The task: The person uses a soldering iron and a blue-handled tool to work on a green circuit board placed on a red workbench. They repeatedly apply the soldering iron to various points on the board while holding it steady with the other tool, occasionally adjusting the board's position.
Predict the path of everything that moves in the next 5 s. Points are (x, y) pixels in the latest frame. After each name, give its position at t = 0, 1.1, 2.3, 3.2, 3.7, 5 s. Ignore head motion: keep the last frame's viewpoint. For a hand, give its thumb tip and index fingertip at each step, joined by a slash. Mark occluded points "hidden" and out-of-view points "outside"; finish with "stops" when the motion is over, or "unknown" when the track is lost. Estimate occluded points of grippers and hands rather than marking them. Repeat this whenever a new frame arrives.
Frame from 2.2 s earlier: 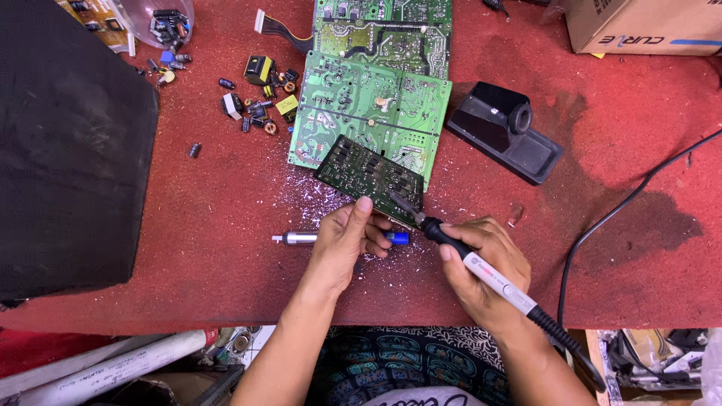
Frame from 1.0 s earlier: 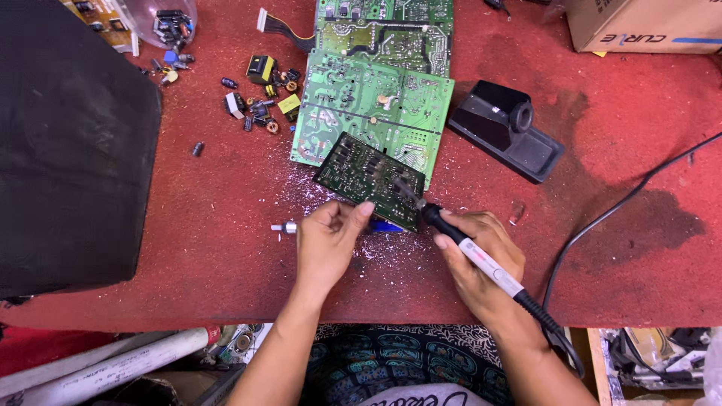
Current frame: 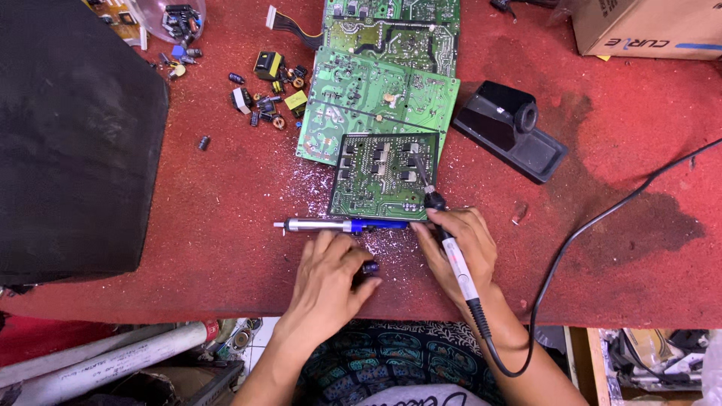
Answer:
soldering iron with white and black handle: (451, 248) (462, 242) (457, 222) (551, 218) (541, 213) (516, 217)
blue and silver desoldering pump: (343, 226) (343, 226) (339, 232) (288, 149) (307, 140) (344, 159)
small dark green circuit board: (385, 176) (390, 178) (404, 167) stops
left hand: (378, 281)/(368, 256) (352, 201)/(341, 199) (365, 241)/(349, 198) (289, 138)/(302, 114) (301, 137)/(315, 110) (354, 165)/(363, 142)
right hand: (414, 223)/(431, 215) (440, 222)/(443, 208) (424, 220)/(445, 184) (546, 208)/(531, 174) (526, 192)/(516, 188) (482, 205)/(490, 195)

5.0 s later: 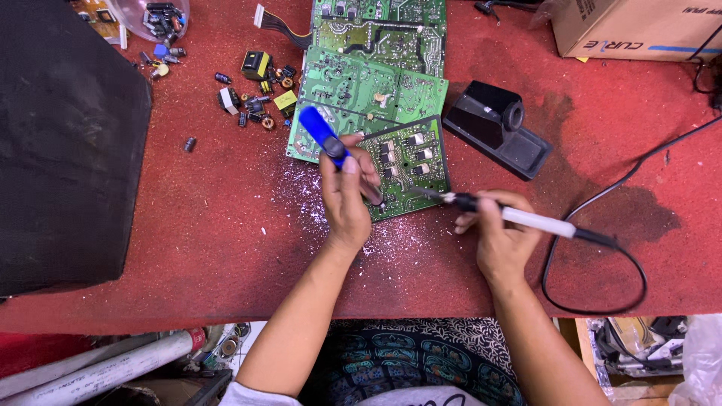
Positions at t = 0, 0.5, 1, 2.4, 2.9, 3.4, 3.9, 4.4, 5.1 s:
soldering iron with white and black handle: (508, 213) (441, 221) (473, 80) (432, 190) (515, 192) (503, 229) (478, 231) (480, 242) (445, 204)
blue and silver desoldering pump: (342, 157) (254, 153) (253, 150) (239, 157) (311, 159) (330, 155) (310, 151) (309, 152) (268, 159)
small dark green circuit board: (402, 167) (392, 163) (383, 101) (387, 160) (389, 164) (390, 166) (401, 165) (401, 165) (392, 186)
left hand: (349, 164)/(358, 141) (230, 149)/(242, 124) (246, 150)/(249, 127) (220, 161)/(227, 129) (312, 162)/(321, 133) (338, 159)/(336, 132) (312, 153)/(313, 129) (312, 154)/(314, 129) (261, 163)/(257, 130)
right hand: (475, 202)/(481, 192) (429, 206)/(421, 195) (427, 75)/(440, 47) (402, 194)/(412, 164) (504, 184)/(497, 150) (476, 214)/(477, 207) (437, 217)/(446, 208) (452, 226)/(462, 206) (426, 187)/(421, 170)

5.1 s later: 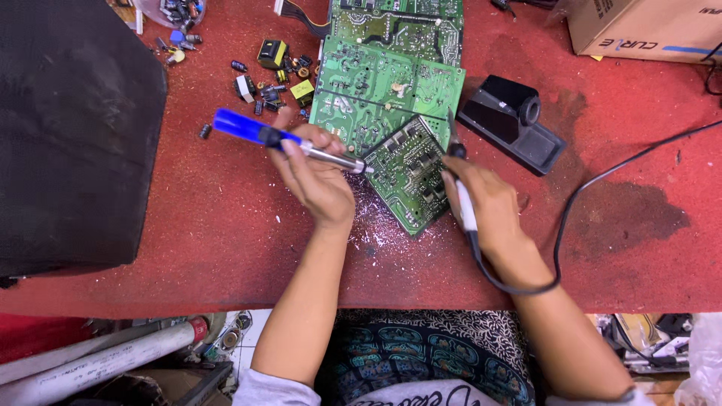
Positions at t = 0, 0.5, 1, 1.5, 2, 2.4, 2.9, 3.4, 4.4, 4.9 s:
soldering iron with white and black handle: (464, 194) (393, 165) (481, 110) (474, 148) (469, 159) (466, 156) (501, 197) (493, 202) (462, 200) (460, 205)
blue and silver desoldering pump: (291, 143) (220, 157) (237, 153) (285, 142) (334, 90) (331, 100) (327, 120) (331, 119) (314, 119) (308, 119)
small dark green circuit board: (411, 175) (409, 187) (405, 137) (402, 160) (405, 165) (407, 169) (403, 180) (403, 180) (396, 175) (395, 172)
left hand: (286, 146)/(282, 114) (218, 159)/(200, 128) (240, 156)/(226, 124) (280, 146)/(277, 114) (343, 87)/(338, 67) (332, 94)/(328, 73) (329, 117)/(326, 94) (338, 119)/(328, 89) (316, 118)/(307, 91) (309, 119)/(304, 94)
right hand: (445, 177)/(441, 160) (362, 168)/(357, 149) (445, 99)/(464, 77) (442, 140)/(458, 111) (440, 154)/(452, 122) (450, 137)/(447, 111) (468, 176)/(474, 164) (458, 184)/(466, 176) (431, 184)/(439, 173) (429, 187)/(434, 174)

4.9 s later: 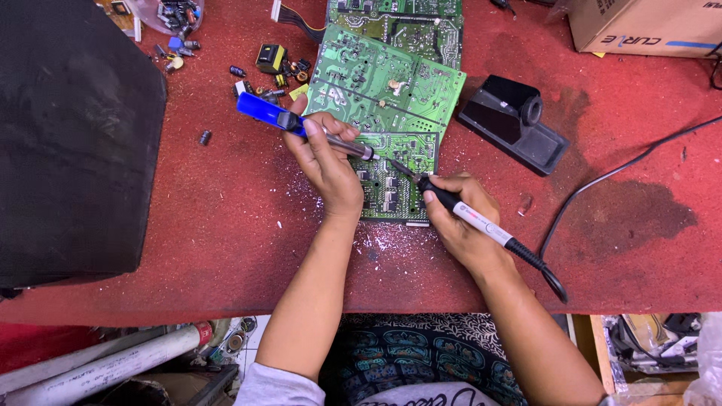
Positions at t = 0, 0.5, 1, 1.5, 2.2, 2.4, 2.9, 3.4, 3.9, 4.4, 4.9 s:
soldering iron with white and black handle: (461, 210) (456, 219) (450, 227) (443, 233) (447, 230) (446, 229) (448, 228) (448, 228) (446, 230) (474, 203) (469, 209)
blue and silver desoldering pump: (306, 127) (309, 126) (320, 126) (326, 129) (323, 128) stops
left hand: (307, 127)/(302, 102) (314, 127)/(308, 101) (333, 129)/(329, 101) (339, 133)/(337, 104) (336, 130)/(334, 104) stops
right hand: (430, 192)/(434, 179) (425, 199)/(431, 189) (419, 207)/(422, 198) (414, 213)/(417, 205) (418, 211)/(421, 202) (418, 210)/(422, 201) (417, 207)/(426, 194) (416, 204)/(426, 195) (413, 208)/(420, 198) (436, 188)/(444, 175) (434, 189)/(442, 178)

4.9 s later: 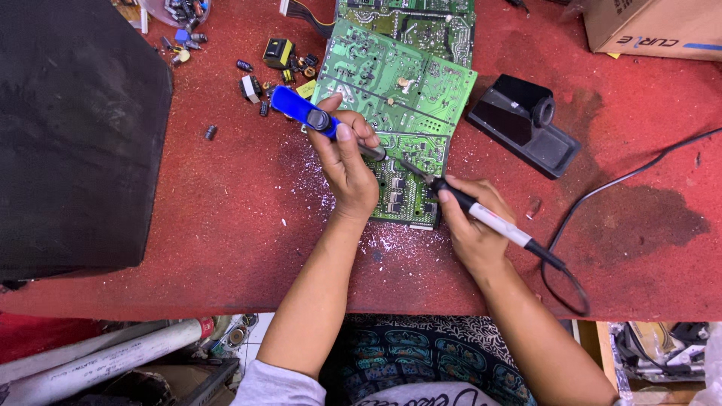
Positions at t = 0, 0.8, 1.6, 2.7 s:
soldering iron with white and black handle: (477, 211) (468, 216) (460, 224) (454, 228)
right hand: (441, 190)/(449, 178) (433, 195)/(439, 184) (429, 199)/(432, 190) (424, 207)/(428, 195)

